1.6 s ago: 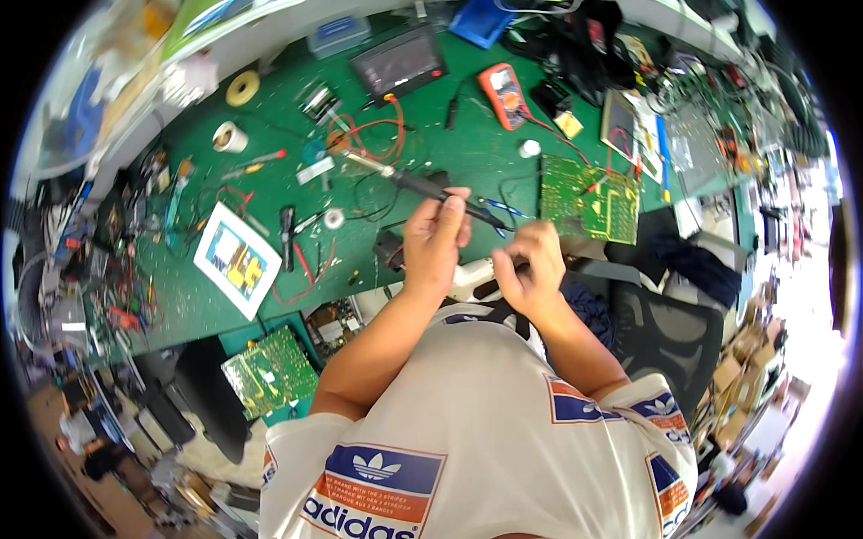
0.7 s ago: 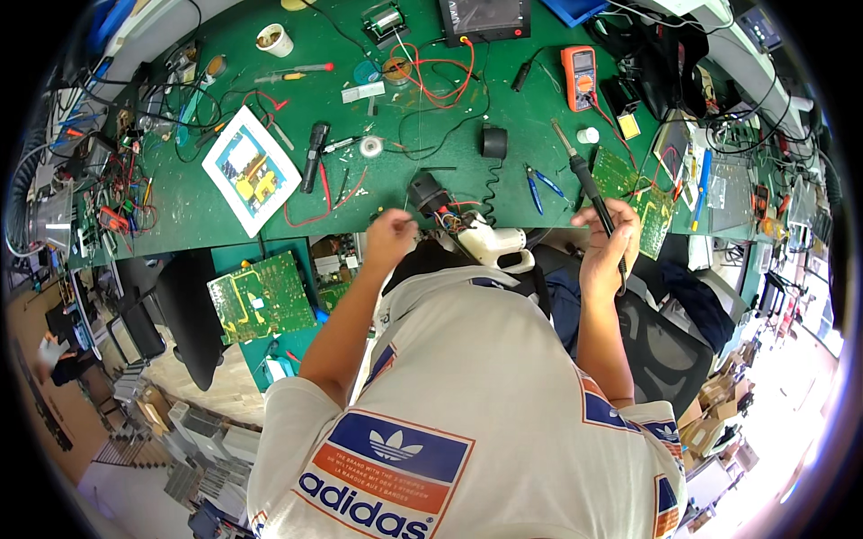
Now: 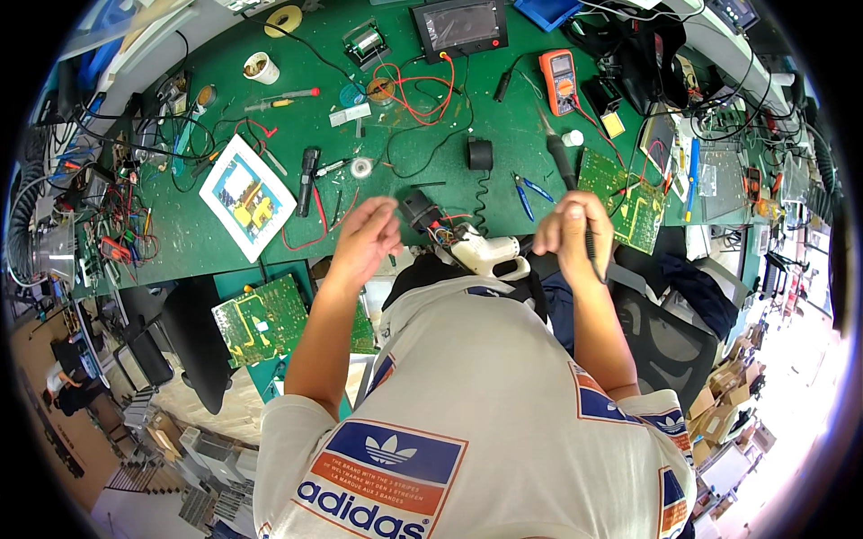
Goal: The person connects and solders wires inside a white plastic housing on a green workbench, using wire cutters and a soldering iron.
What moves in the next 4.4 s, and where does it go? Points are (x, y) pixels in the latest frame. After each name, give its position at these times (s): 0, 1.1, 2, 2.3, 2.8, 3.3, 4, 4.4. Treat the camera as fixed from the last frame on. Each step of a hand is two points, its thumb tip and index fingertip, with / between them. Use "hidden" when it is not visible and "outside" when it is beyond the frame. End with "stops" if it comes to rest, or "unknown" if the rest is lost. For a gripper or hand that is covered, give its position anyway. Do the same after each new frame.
soldering iron with black handle: (564, 166) (507, 91) (532, 186) (525, 193) (564, 191) (559, 224) (549, 236) (546, 236)
length of silver solder wire: (392, 159) (452, 189) (448, 182) (463, 184) (371, 180) (367, 167) stops
left hand: (387, 209)/(394, 210) (424, 246)/(424, 250) (463, 231)/(459, 232) (475, 238)/(472, 240) (404, 213)/(403, 216) (406, 198)/(405, 200) stops
right hand: (567, 205)/(552, 204) (483, 125)/(494, 123) (491, 255)/(518, 251) (500, 254)/(516, 264) (618, 248)/(567, 221) (600, 240)/(587, 234) (593, 246)/(580, 247) (592, 246)/(578, 249)

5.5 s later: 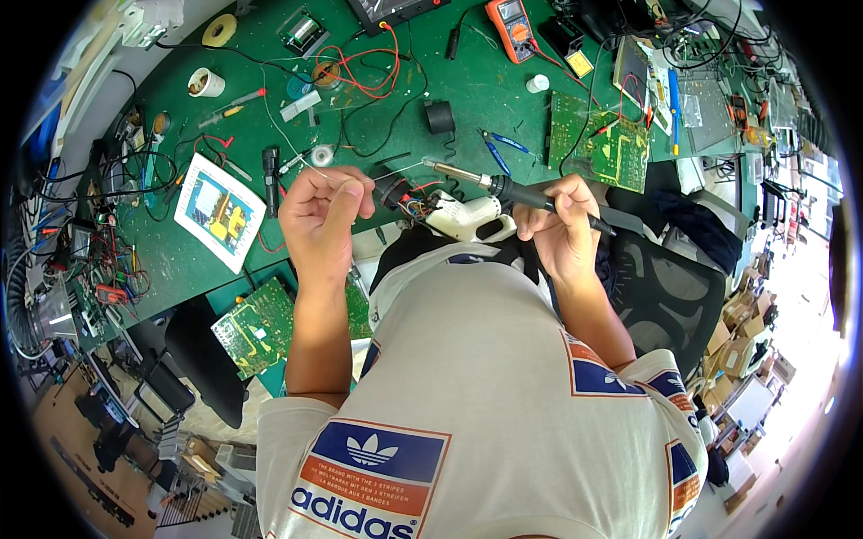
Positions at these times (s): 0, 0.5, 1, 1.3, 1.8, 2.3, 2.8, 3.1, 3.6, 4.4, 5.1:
soldering iron with black handle: (515, 191) (515, 193) (515, 194) (515, 195) (521, 189) (547, 171) (554, 164) (558, 162) (564, 162) stops
length of silver solder wire: (305, 162) (306, 162) (307, 163) (306, 161) (289, 159) (300, 224) (321, 192) (386, 98) stops
left hand: (354, 184)/(351, 187) (359, 185)/(355, 188) (360, 185)/(356, 188) (357, 184)/(354, 186) (327, 178)/(326, 178) (263, 237)/(261, 236) (276, 250)/(268, 249) (380, 222)/(373, 210) (415, 193)/(408, 173) (413, 190)/(413, 182) (413, 178)/(412, 173)

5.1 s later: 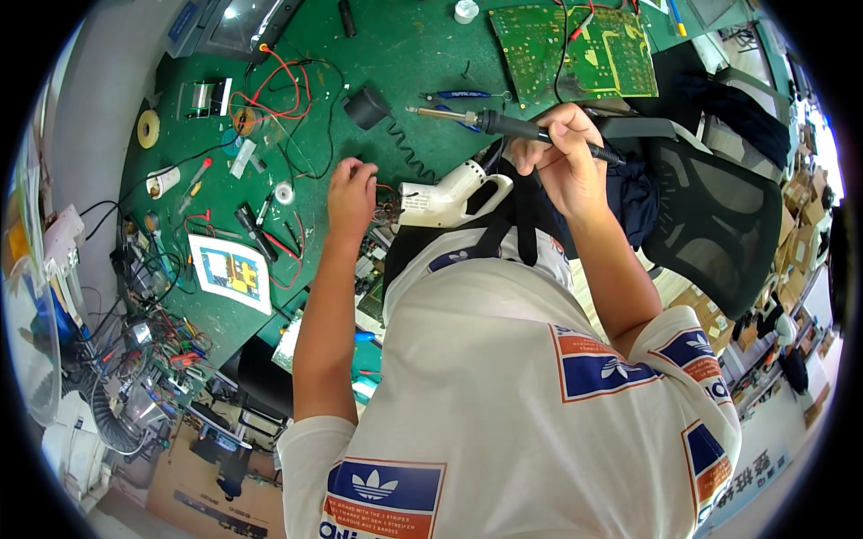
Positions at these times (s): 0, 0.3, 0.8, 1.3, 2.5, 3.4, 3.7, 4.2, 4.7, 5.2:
soldering iron with black handle: (504, 125) (503, 120) (503, 111) (496, 129) (471, 150) (464, 150) (467, 151) (461, 157) (449, 162) (452, 160)
left hand: (374, 179)/(369, 174) (374, 190)/(372, 182) (384, 185)/(382, 187) (397, 183)/(392, 183) (395, 190)/(390, 181) (410, 205)/(388, 189) (412, 206)/(379, 183) (407, 191)/(384, 187) (402, 196)/(397, 186) (401, 195)/(403, 188)
right hand: (558, 125)/(547, 129) (560, 120)/(548, 124) (558, 107)/(543, 110) (541, 122)/(531, 127) (495, 147)/(494, 145) (491, 146)/(488, 144) (494, 146)/(491, 145) (482, 153)/(481, 150) (466, 156)/(464, 155) (473, 153)/(471, 153)

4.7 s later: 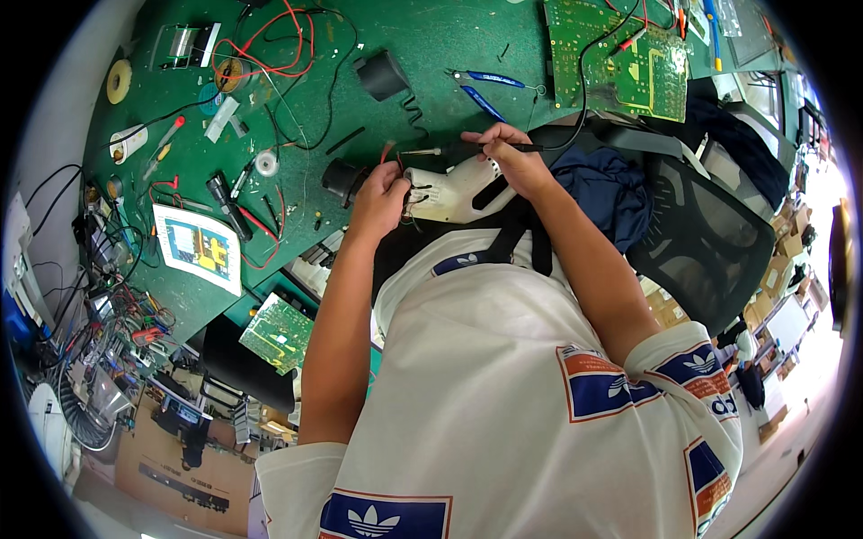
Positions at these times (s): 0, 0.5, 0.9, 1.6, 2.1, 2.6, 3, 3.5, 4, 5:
right hand: (487, 146)/(484, 145) (494, 144)/(493, 144) (493, 145)/(493, 144) (483, 147)/(482, 148) (479, 148)/(479, 148) (477, 151)/(474, 147) (476, 152)/(474, 147) (474, 151)/(473, 146) (474, 153)/(472, 147) (466, 161)/(469, 150)

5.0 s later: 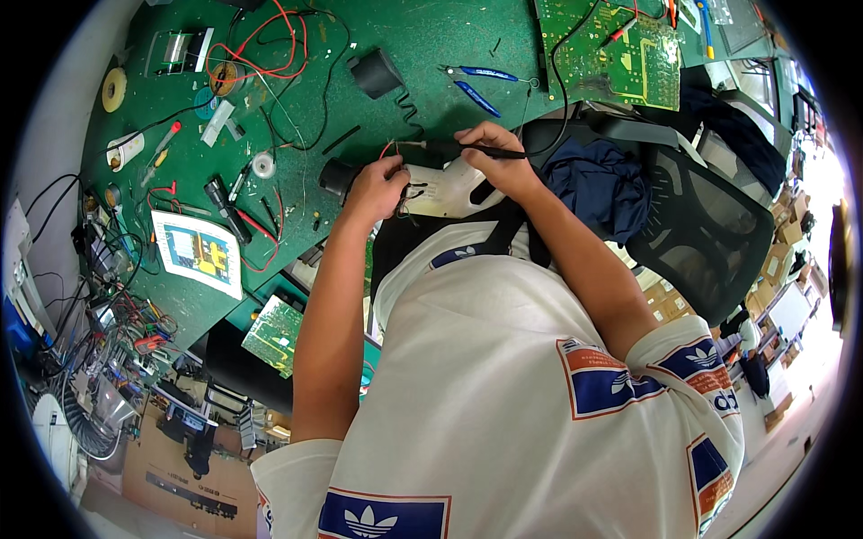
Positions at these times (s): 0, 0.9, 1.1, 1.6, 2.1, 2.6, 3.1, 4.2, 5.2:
soldering iron with black handle: (450, 147) (452, 145) (455, 143) (474, 138) (486, 136) (493, 130) stops
left hand: (406, 173)/(400, 162) (405, 173)/(401, 163) (405, 173)/(400, 163) (405, 172)/(401, 165) (405, 175)/(400, 166) (406, 177)/(398, 167) (404, 175)/(398, 167) (400, 177)/(388, 168) (375, 165)/(373, 160)
right hand: (462, 156)/(465, 145) (465, 151)/(465, 143) (470, 148)/(469, 141) (501, 139)/(497, 136) (517, 128)/(513, 130) (525, 123)/(520, 125) stops

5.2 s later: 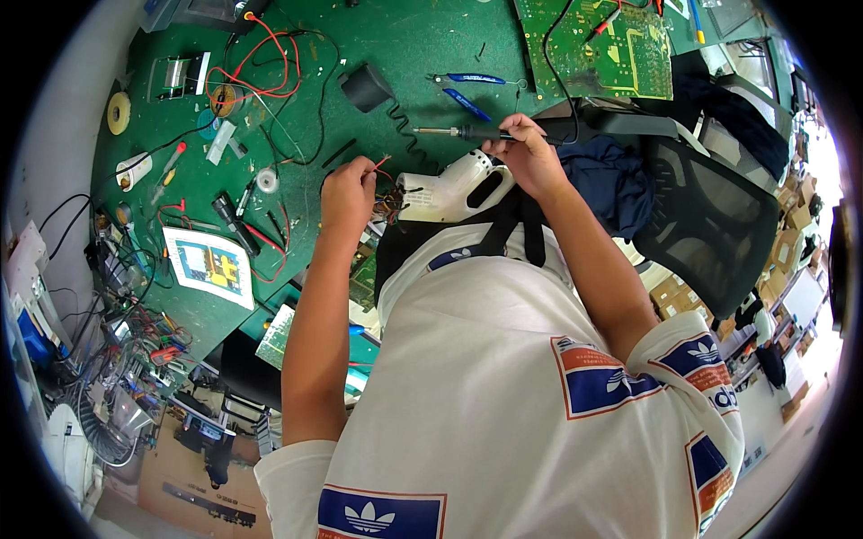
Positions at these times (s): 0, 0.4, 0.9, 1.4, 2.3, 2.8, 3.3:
soldering iron with black handle: (481, 133) (478, 133) (518, 76) outside outside hidden hidden
left hand: (373, 176)/(370, 171) (370, 178)/(372, 173) (370, 193)/(367, 190) (370, 195)/(368, 188) (374, 203)/(370, 200) stops
right hand: (514, 129)/(506, 127) (511, 129)/(503, 127) (557, 85)/(551, 79) outside outside (392, 176)/(395, 168) (391, 180)/(393, 172)

